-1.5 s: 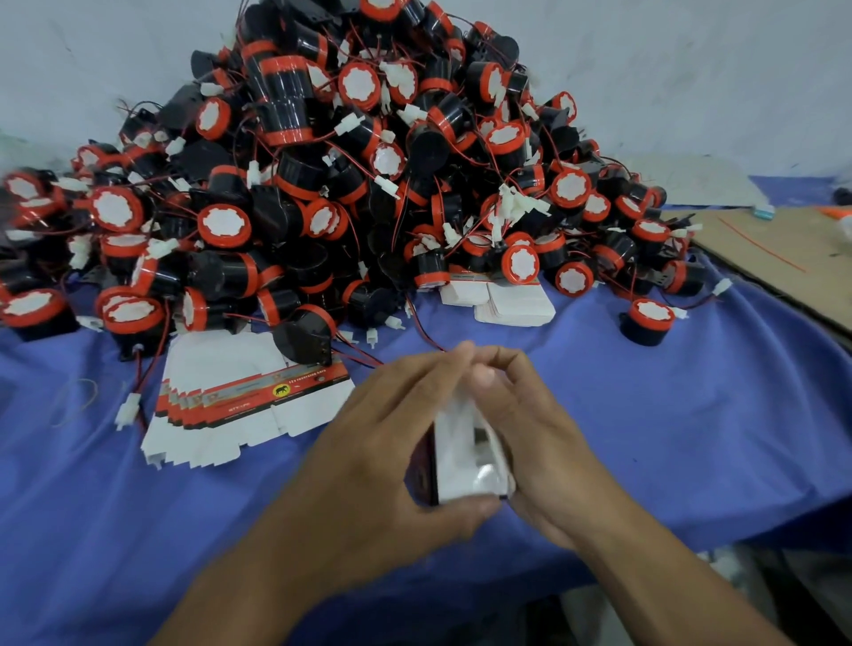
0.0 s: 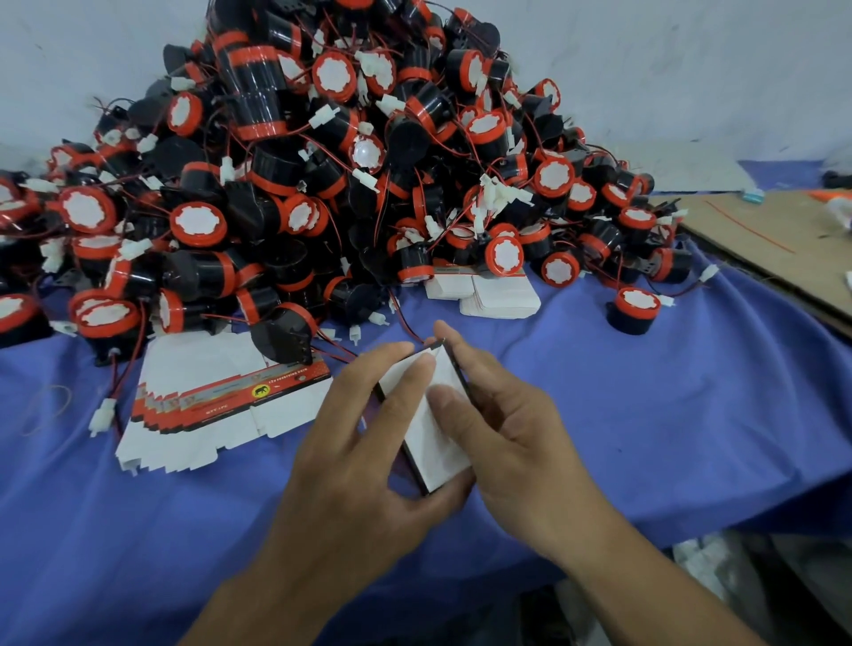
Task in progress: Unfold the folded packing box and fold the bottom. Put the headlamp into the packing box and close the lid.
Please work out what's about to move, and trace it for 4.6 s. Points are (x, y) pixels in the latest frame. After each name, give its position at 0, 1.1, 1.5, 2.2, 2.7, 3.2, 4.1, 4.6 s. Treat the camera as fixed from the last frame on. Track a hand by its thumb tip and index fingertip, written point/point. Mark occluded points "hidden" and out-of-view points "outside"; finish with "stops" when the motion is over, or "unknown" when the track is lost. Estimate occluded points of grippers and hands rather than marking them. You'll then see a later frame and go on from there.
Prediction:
red and white packing box: (429, 420) (405, 405) (385, 416) (368, 407) (368, 407) (350, 392) (400, 417) (408, 419)
black and red headlamp with wire: (284, 334) (284, 334) (288, 337) (372, 350) (403, 384) (392, 380) (384, 413) (380, 412)
left hand: (469, 440)/(421, 359) (377, 441)/(373, 397) (317, 362)/(300, 307) (427, 390)/(368, 294) (433, 413)/(422, 358) (382, 432)/(362, 407) (383, 453)/(400, 400) (390, 455)/(413, 408)
right hand: (434, 393)/(426, 325) (401, 458)/(444, 458) (404, 439)/(408, 408) (438, 378)/(454, 301) (401, 409)/(404, 350) (406, 414)/(395, 347) (455, 345)/(450, 373) (469, 348)/(467, 324)

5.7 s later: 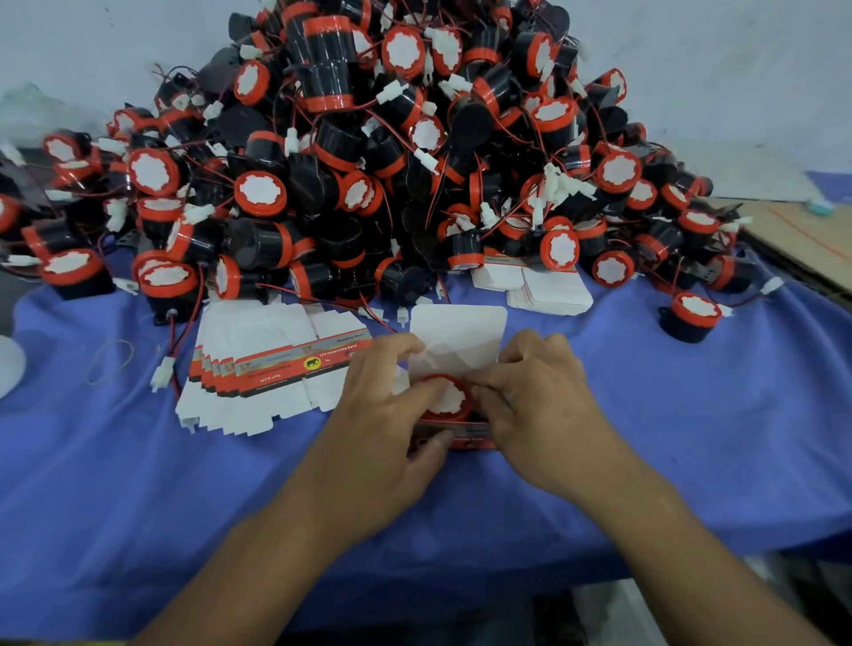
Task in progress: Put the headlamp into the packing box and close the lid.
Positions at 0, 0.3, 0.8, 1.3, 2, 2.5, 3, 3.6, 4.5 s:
red and white packing box: (457, 406) (461, 406) (462, 396) (466, 384) (473, 394) (464, 400) (454, 401) (459, 416) (457, 416)
left hand: (442, 435)/(442, 392) (452, 416)/(435, 347) (451, 407)/(455, 409) (457, 408)/(460, 406) (469, 411)/(477, 406) (456, 390)/(416, 288) (462, 417)/(449, 396) (452, 407)/(459, 386) (446, 459)/(440, 387)
right hand: (476, 379)/(446, 386) (473, 385)/(456, 382) (480, 385)/(491, 410) (475, 410)/(476, 438) (496, 392)/(485, 397) (474, 403)/(489, 318) (463, 425)/(457, 400) (476, 396)/(453, 377) (466, 448)/(448, 388)

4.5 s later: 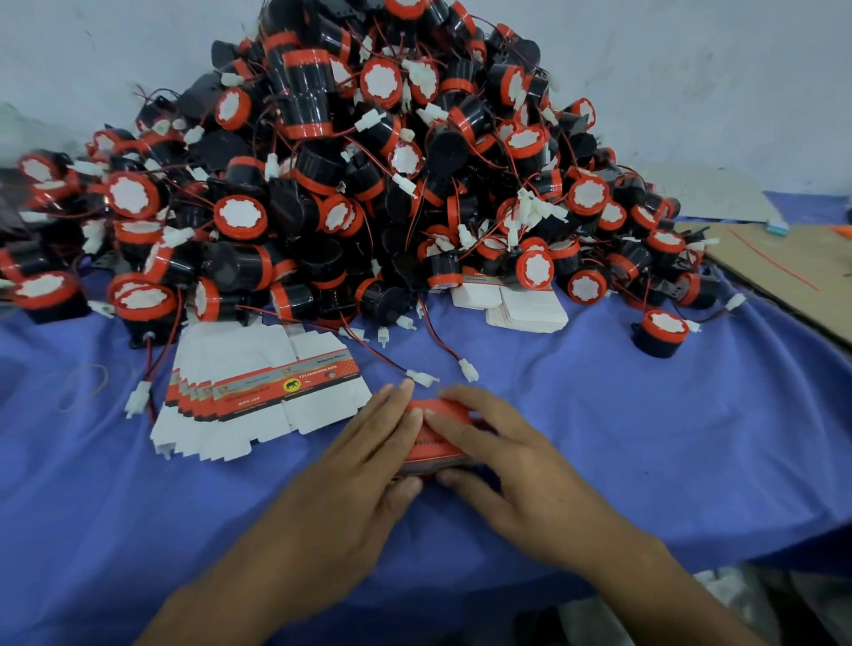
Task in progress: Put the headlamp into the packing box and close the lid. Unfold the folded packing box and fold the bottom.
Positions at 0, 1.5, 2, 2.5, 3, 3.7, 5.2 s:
red and white packing box: (285, 384) hidden (430, 365) (449, 388) (468, 401) (466, 427) (437, 384)

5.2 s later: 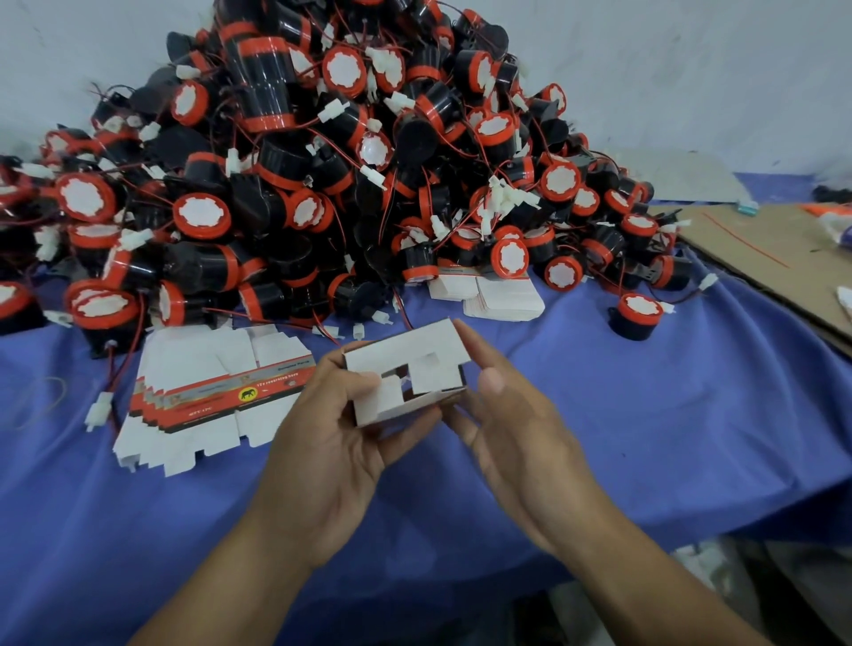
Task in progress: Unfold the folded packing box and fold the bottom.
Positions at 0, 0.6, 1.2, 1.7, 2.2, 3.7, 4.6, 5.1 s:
red and white packing box: (407, 378) (439, 403) (460, 415) (473, 419) (451, 409) (445, 413) (447, 407) (446, 402)
left hand: (378, 376)/(397, 347) (470, 437)/(450, 327) unknown
right hand: (457, 377)/(446, 327) (447, 408)/(438, 351) (464, 405)/(491, 328) (480, 407)/(486, 327) (451, 409)/(491, 320) (455, 414)/(466, 324) (456, 401)/(463, 310) (438, 444)/(455, 328)

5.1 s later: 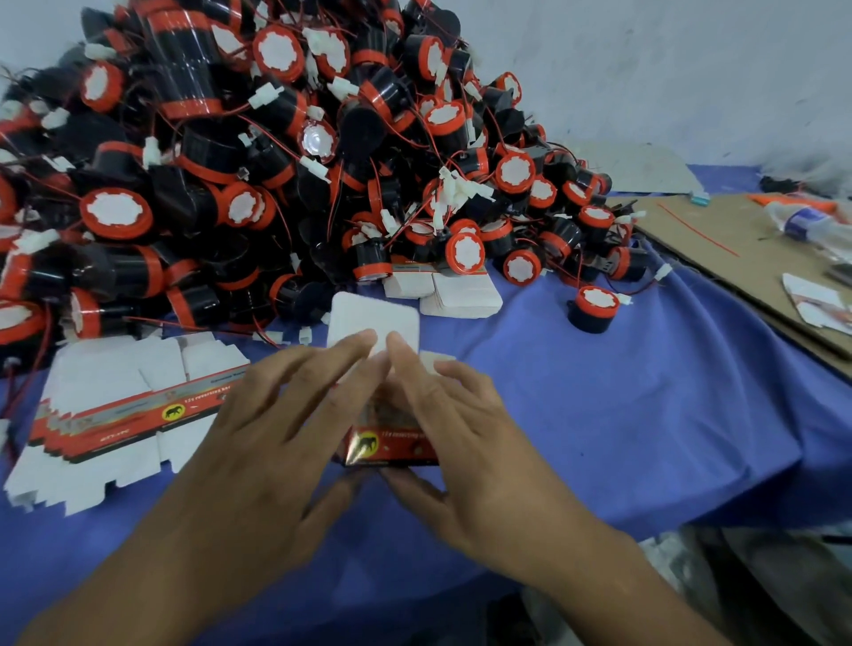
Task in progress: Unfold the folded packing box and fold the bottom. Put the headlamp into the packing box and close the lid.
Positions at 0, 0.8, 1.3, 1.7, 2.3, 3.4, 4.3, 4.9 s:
red and white packing box: (386, 413) (369, 422) (241, 372) (243, 402) (314, 432) (351, 413) (344, 421) (335, 425)
black and red headlamp with wire: (302, 298) (302, 298) (302, 298) (331, 284) (387, 257) (332, 402) (336, 428) (337, 447)
left hand: (370, 467)/(374, 352) (375, 479)/(349, 439) (242, 452)/(184, 349) (233, 468)/(205, 369) (305, 486)/(284, 389) (302, 404)/(322, 419) (320, 428)/(331, 442) (320, 402)/(310, 363)
right hand: (381, 459)/(391, 332) (371, 471)/(414, 434) (389, 360)/(401, 322) (283, 322)/(295, 269) (402, 262)/(392, 242) (357, 413)/(334, 382) (322, 396)/(298, 331) (364, 417)/(331, 414)

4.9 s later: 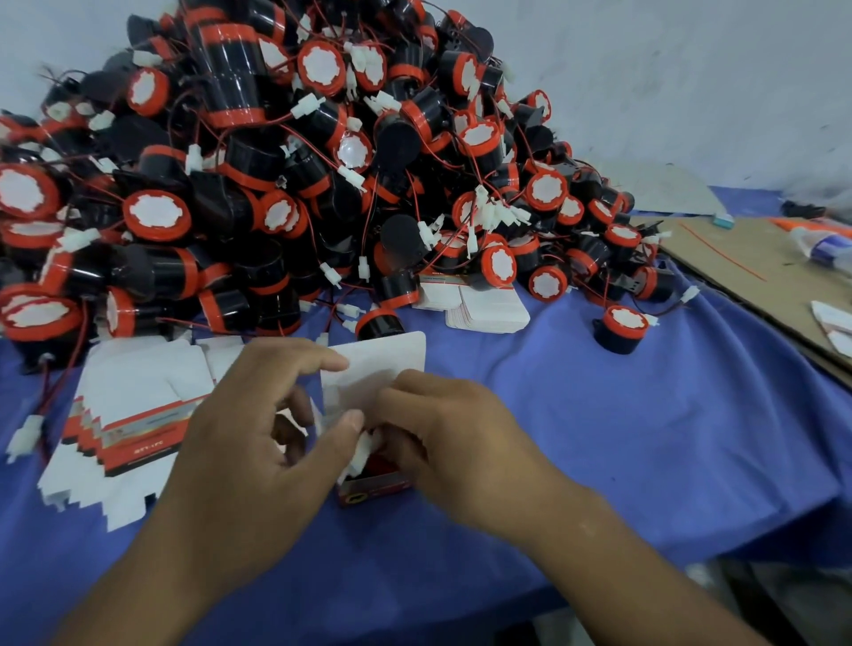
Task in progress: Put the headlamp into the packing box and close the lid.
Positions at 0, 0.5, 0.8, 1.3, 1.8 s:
red and white packing box: (373, 440) (371, 436) (367, 438) (359, 429) (361, 421)
left hand: (362, 415)/(354, 375) (371, 458)/(366, 475) (368, 448)/(377, 475) (347, 453)/(319, 390) (349, 446)/(357, 382)
right hand: (398, 431)/(365, 426) (382, 427)/(358, 429) (360, 416)/(364, 424) (367, 452)/(335, 449) (359, 488)/(345, 484)

